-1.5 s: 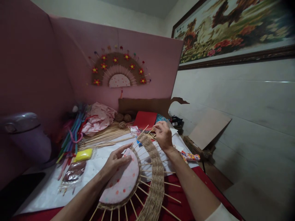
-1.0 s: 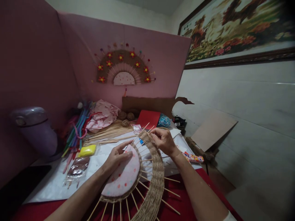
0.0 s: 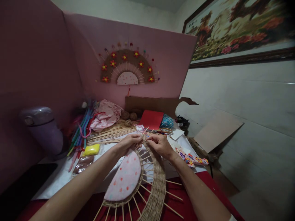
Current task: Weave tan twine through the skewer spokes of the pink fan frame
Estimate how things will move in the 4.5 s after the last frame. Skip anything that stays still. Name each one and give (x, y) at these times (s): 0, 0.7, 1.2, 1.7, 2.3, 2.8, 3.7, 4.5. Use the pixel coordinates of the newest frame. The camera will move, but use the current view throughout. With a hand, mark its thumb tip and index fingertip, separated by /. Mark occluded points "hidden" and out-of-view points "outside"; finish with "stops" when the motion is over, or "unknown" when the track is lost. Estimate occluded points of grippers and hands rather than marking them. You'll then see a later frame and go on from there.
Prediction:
tan twine strand: (145, 139) (151, 134) (150, 134) (150, 134) (155, 131) (159, 130) (154, 142) (153, 142)
right hand: (149, 141)/(146, 142) (153, 134)/(153, 137) (154, 134)/(153, 138) (153, 135)/(152, 137) (158, 131)/(158, 134) (161, 130)/(161, 133) (156, 142)/(154, 144) (156, 142)/(155, 144)

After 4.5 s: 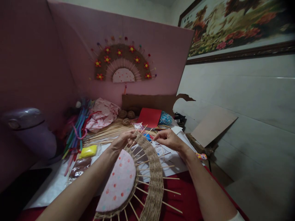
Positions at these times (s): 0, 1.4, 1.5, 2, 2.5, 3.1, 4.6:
pink fan frame with skewer spokes: hidden (134, 182) (134, 182) (133, 181) (131, 180) (131, 179) (127, 176)
tan twine strand: (153, 140) (155, 137) (156, 136) (158, 135) (156, 140) (154, 144) (155, 139)
right hand: (156, 140)/(154, 142) (157, 138)/(156, 139) (158, 136)/(157, 138) (159, 134)/(160, 137) (159, 140)/(158, 140) (157, 146)/(153, 145) (156, 139)/(155, 139)

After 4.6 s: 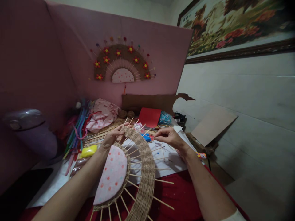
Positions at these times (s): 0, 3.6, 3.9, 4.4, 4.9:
pink fan frame with skewer spokes: (127, 176) (130, 167) (124, 164) (120, 162) (119, 162)
tan twine strand: (154, 139) hidden (149, 136) (154, 132) (160, 132)
left hand: (124, 132)/(129, 124) (121, 147)/(122, 147) (116, 143)/(116, 143) (112, 141)/(114, 140) (110, 140)/(112, 140)

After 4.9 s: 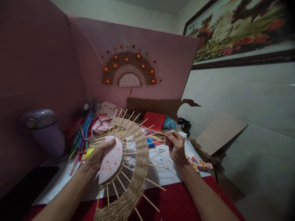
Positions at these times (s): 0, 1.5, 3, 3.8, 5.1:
pink fan frame with skewer spokes: (123, 165) (122, 162) (120, 161) (119, 160) (117, 156)
tan twine strand: (165, 138) (149, 147) (159, 138) (147, 151) (150, 148)
left hand: (115, 142)/(117, 142) (113, 141)/(116, 141) (111, 140)/(113, 138) (110, 140)/(111, 138) (107, 138)/(108, 136)
right hand: (167, 133)/(168, 139) (150, 148)/(150, 148) (162, 138)/(162, 140) (148, 153)/(150, 154) (152, 148)/(152, 149)

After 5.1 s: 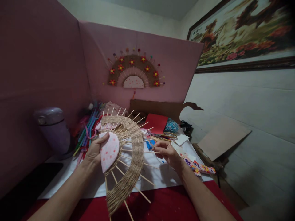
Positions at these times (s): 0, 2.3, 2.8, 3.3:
pink fan frame with skewer spokes: (120, 155) (117, 149) stops
tan twine strand: (153, 149) (152, 148) (145, 158) (145, 154)
left hand: (110, 137)/(112, 136) (105, 135)/(106, 131) (107, 135)/(109, 132) (106, 135)/(108, 133)
right hand: (155, 149)/(154, 150) (153, 147)/(154, 150) (146, 159)/(147, 160) (144, 156)/(145, 157)

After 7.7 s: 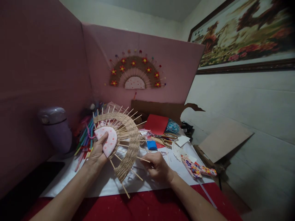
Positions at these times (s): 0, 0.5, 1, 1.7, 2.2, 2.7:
tan twine strand: (141, 160) (140, 159) (141, 156) stops
left hand: (110, 136)/(111, 132) (114, 137)/(116, 133) (115, 136)/(117, 133) (118, 137)/(120, 133) (118, 137)/(121, 134) (119, 138)/(122, 136)
right hand: (145, 164)/(144, 169) (145, 165)/(140, 166) (146, 162)/(142, 164) (146, 158)/(141, 159) (145, 158)/(145, 164) (144, 160)/(143, 165)

